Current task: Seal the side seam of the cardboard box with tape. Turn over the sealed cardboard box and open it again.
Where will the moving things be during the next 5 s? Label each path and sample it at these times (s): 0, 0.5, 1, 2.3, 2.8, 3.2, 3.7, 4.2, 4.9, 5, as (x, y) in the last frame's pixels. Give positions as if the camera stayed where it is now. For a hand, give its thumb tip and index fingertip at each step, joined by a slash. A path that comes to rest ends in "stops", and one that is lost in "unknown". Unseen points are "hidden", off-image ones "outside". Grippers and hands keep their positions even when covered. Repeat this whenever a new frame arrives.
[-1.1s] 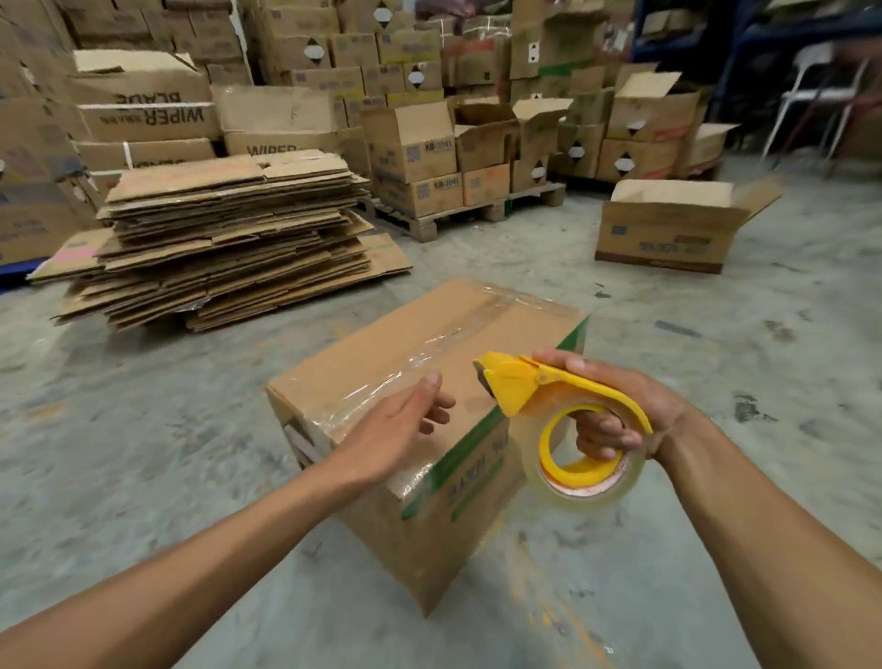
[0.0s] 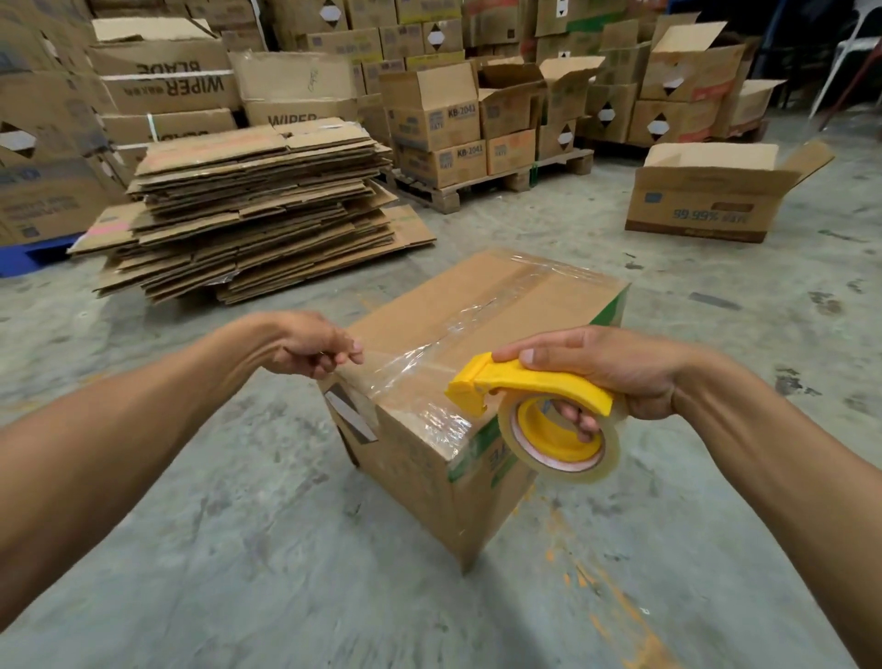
cardboard box with green stripe: (469, 379) (469, 379) (469, 379) (469, 379) (469, 379) (469, 379) (469, 379) (474, 380) (432, 384) (425, 382)
yellow tape dispenser with clear tape roll: (543, 411) (406, 379) (386, 373) (396, 385) (521, 479) (569, 528) (573, 523) (675, 613) (485, 569) (461, 571)
left hand: (356, 351)/(360, 365) (313, 315)/(321, 328) (322, 330)/(326, 341) (367, 349)/(389, 333) (371, 361)/(390, 337) (378, 363)/(392, 338) (474, 424)/(494, 387) (493, 449)/(495, 385) (313, 425)/(332, 391) (287, 419)/(299, 384)
right hand: (516, 357)/(487, 359) (391, 337)/(377, 340) (379, 336)/(367, 341) (377, 344)/(368, 360) (496, 412)/(472, 415) (534, 452)/(508, 454) (535, 453)/(509, 454) (619, 576)/(625, 575) (503, 607)/(456, 564) (484, 611)/(435, 574)

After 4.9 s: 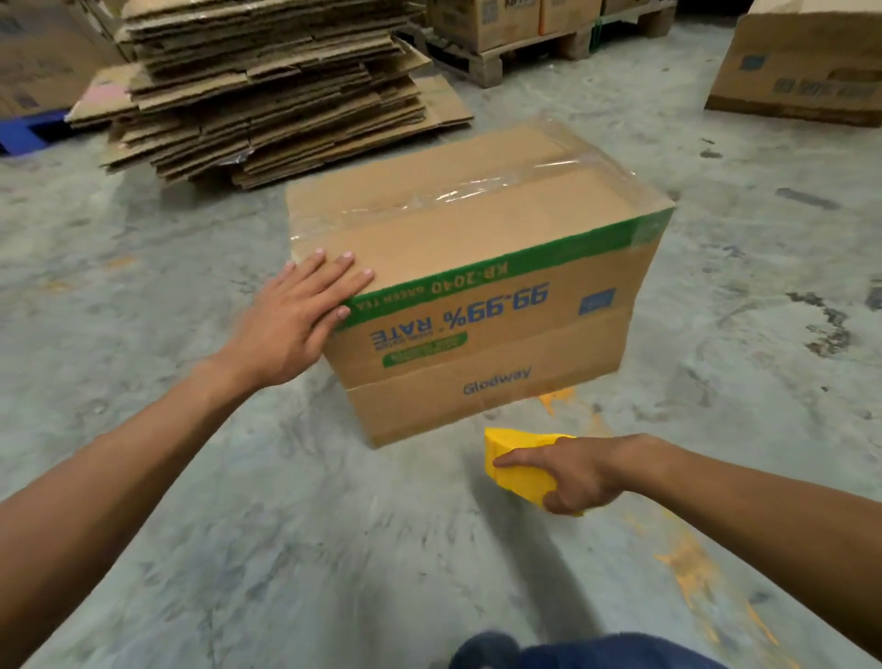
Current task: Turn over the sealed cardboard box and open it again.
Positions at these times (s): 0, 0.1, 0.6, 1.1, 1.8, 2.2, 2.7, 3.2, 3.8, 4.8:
cardboard box with green stripe: (475, 276) (467, 273) (469, 276) (461, 289) (457, 306) (429, 271) (376, 289) (369, 292) (373, 303) (368, 294)
yellow tape dispenser with clear tape roll: (531, 466) (505, 467) (478, 481) (481, 458) stops
left hand: (346, 309)/(367, 273) (317, 302)/(329, 264) (306, 246)/(293, 219) (329, 203)/(306, 207) (313, 219)/(282, 230) (249, 211)/(208, 220) (270, 344)/(167, 313) (203, 311)/(154, 302) (227, 280)/(179, 282) (293, 393)/(205, 366)
right hand: (545, 502)/(496, 459) (524, 504)/(472, 467) (512, 506)/(468, 508) (438, 211)/(423, 220) (539, 164)/(568, 156) (523, 106)/(548, 66) (505, 230)/(526, 164) (487, 203)/(498, 182) (472, 200)/(478, 171) (500, 295)/(517, 219)

